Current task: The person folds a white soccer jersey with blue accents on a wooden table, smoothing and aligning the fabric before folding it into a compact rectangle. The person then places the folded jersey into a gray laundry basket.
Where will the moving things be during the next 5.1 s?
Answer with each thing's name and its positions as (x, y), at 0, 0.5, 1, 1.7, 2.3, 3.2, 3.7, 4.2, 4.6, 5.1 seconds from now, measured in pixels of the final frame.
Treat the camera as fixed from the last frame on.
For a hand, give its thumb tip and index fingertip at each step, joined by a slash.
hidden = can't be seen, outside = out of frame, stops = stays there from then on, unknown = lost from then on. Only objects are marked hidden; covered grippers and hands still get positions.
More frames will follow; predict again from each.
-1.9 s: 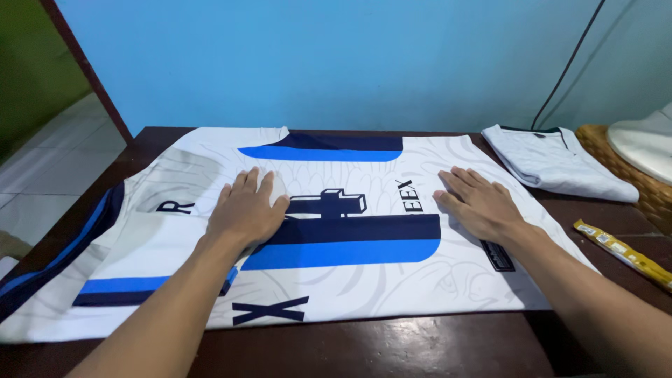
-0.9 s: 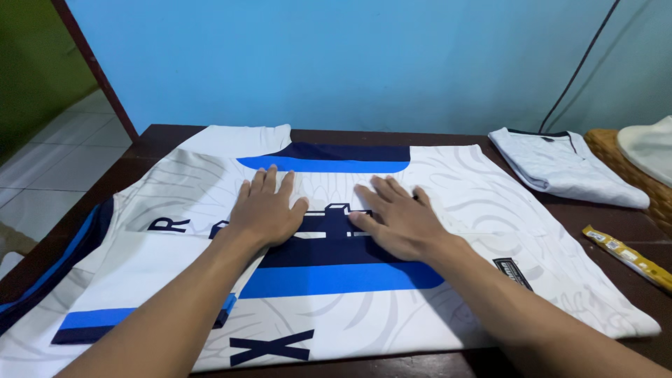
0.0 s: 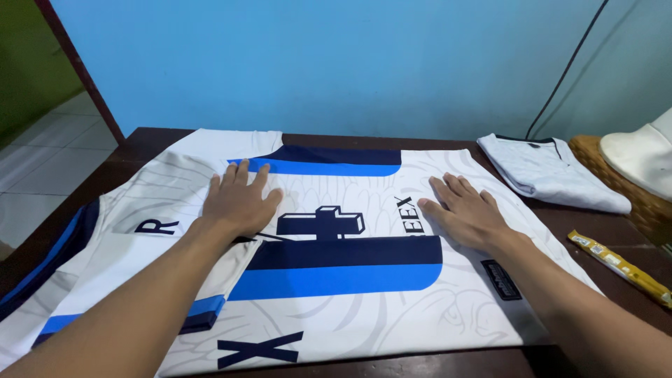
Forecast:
white soccer jersey with blue accents: (310, 252) (309, 250) (305, 255) (308, 253) (312, 255) (316, 260) (315, 259) (302, 257) (305, 276) (313, 272)
right hand: (424, 205)/(437, 179) (424, 204)/(437, 178) (381, 203)/(394, 172) (419, 198)/(431, 174) (435, 166)/(426, 147) (426, 164)/(428, 151) (439, 157)/(444, 148) (496, 166)/(487, 159) (515, 240)/(512, 233) (472, 249)/(474, 223)

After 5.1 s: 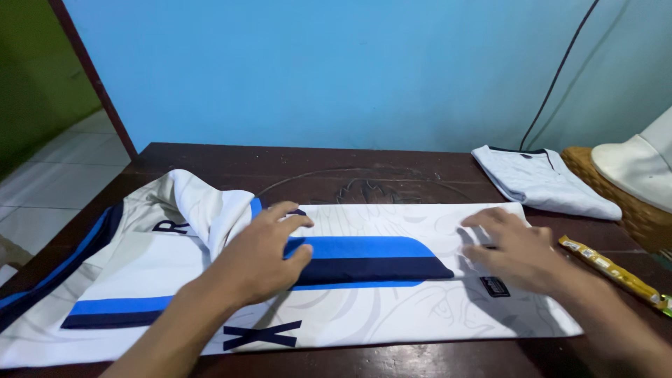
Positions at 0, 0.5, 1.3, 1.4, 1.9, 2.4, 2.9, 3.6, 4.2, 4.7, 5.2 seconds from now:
white soccer jersey with blue accents: (313, 273) (315, 260) (301, 241) (299, 242) (302, 242) (306, 244) (327, 241) stops
left hand: (307, 250)/(302, 226) (307, 244)/(297, 211) (254, 253)/(263, 237) (248, 256)/(257, 245) (250, 250)/(256, 245) (298, 210)/(300, 203) (323, 222)/(308, 190) stops
right hand: (467, 251)/(469, 228) (437, 242)/(446, 213) (475, 250)/(467, 229) (480, 246)/(473, 234) (487, 238)/(481, 236) (445, 216)/(441, 210) (357, 221)/(362, 195) (453, 208)/(462, 187) (453, 209)/(464, 187) (374, 203)/(369, 177) (411, 209)/(421, 186)

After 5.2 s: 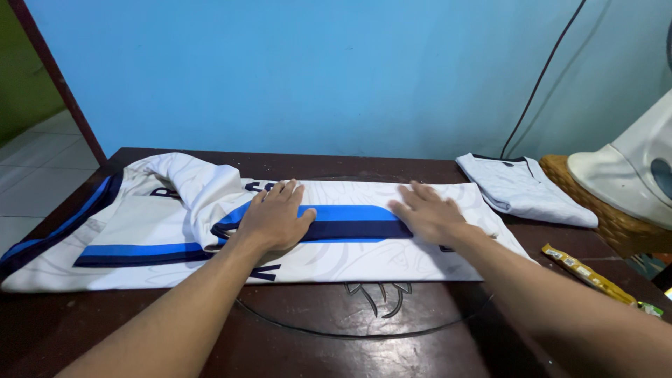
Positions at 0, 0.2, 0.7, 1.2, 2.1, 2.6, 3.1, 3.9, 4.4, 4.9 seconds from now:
right hand: (394, 203)/(403, 184) (426, 203)/(437, 185) (359, 208)/(349, 195) (401, 198)/(412, 180) (370, 214)/(371, 192) (437, 198)/(444, 192) (370, 222)/(373, 196) (350, 203)/(358, 182) (412, 204)/(417, 187) (348, 197)/(359, 175)

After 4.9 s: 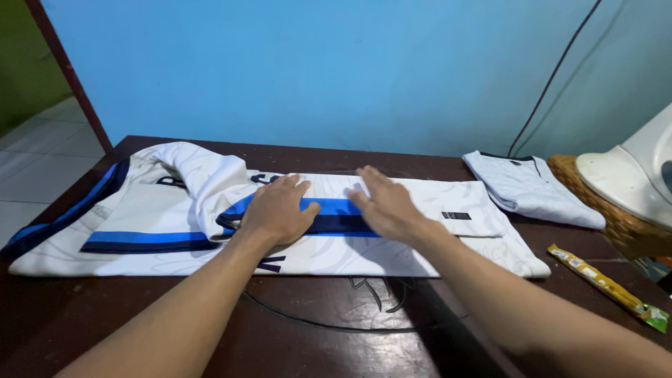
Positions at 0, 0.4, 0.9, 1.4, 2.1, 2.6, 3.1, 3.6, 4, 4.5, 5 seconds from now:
white soccer jersey with blue accents: (320, 224) (318, 225) (319, 224) (279, 227) (259, 231) (253, 241) (254, 238) (260, 231) (265, 229) stops
left hand: (315, 206)/(304, 180) (313, 206)/(302, 181) (314, 205)/(304, 182) (235, 184)/(237, 169) (122, 225)/(120, 213) (85, 179)/(97, 181) (101, 221)/(110, 193) (125, 198)/(109, 199) (131, 195)/(147, 154) (122, 182)/(124, 156) (213, 193)/(207, 173)
right hand: (352, 191)/(364, 169) (371, 207)/(376, 186) (408, 202)/(417, 194) (311, 188)/(305, 179) (217, 200)/(238, 190) (117, 232)/(123, 210) (195, 198)/(195, 187) (241, 200)/(255, 174) stops

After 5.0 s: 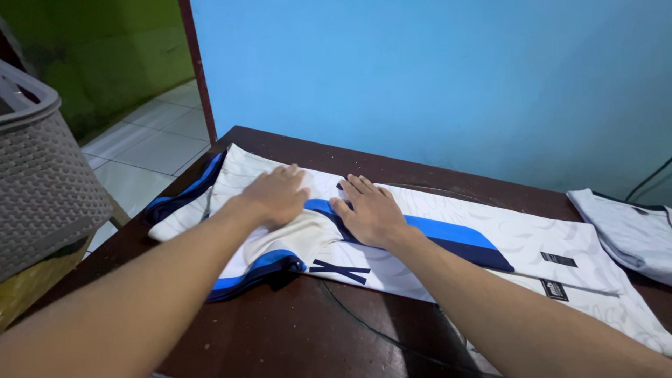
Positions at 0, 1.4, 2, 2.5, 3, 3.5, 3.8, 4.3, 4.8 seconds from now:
white soccer jersey with blue accents: (346, 231) (347, 232) (352, 234) (389, 245) (376, 236) (363, 235) (359, 234) (369, 234) (382, 239)
left hand: (305, 191)/(301, 170) (268, 179)/(256, 157) (339, 199)/(334, 178) (403, 213)/(399, 194) (380, 209)/(378, 184) (368, 206)/(368, 183) (369, 206)/(368, 183) (372, 208)/(369, 184) (390, 215)/(385, 189)
right hand: (335, 202)/(347, 178) (336, 203)/(348, 180) (364, 206)/(371, 187) (410, 223)/(412, 200) (444, 224)/(446, 206) (496, 229)/(499, 210) (521, 228)/(526, 215) (482, 230)/(489, 209) (511, 237)/(524, 215)

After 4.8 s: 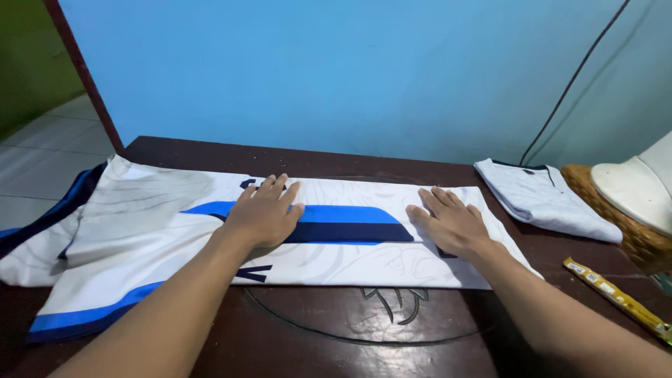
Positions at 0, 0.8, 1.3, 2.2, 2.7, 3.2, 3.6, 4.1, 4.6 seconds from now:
white soccer jersey with blue accents: (297, 231) (304, 234) (306, 235) (297, 233) (278, 233) (262, 235) (260, 242) (263, 237) (264, 233)
left hand: (299, 206)/(295, 182) (304, 208)/(299, 184) (306, 210)/(301, 185) (290, 204)/(289, 186) (185, 193)/(183, 172) (166, 215)/(176, 201) (146, 218)/(156, 215) (121, 185)/(159, 213) (138, 201)/(145, 204)
right hand: (412, 211)/(425, 189) (421, 216)/(429, 208) (317, 221)/(325, 196) (313, 204)/(321, 180) (274, 214)/(286, 189) (256, 228)/(249, 204) (220, 291)/(195, 272) (238, 184)/(235, 199) (242, 189)/(236, 198)

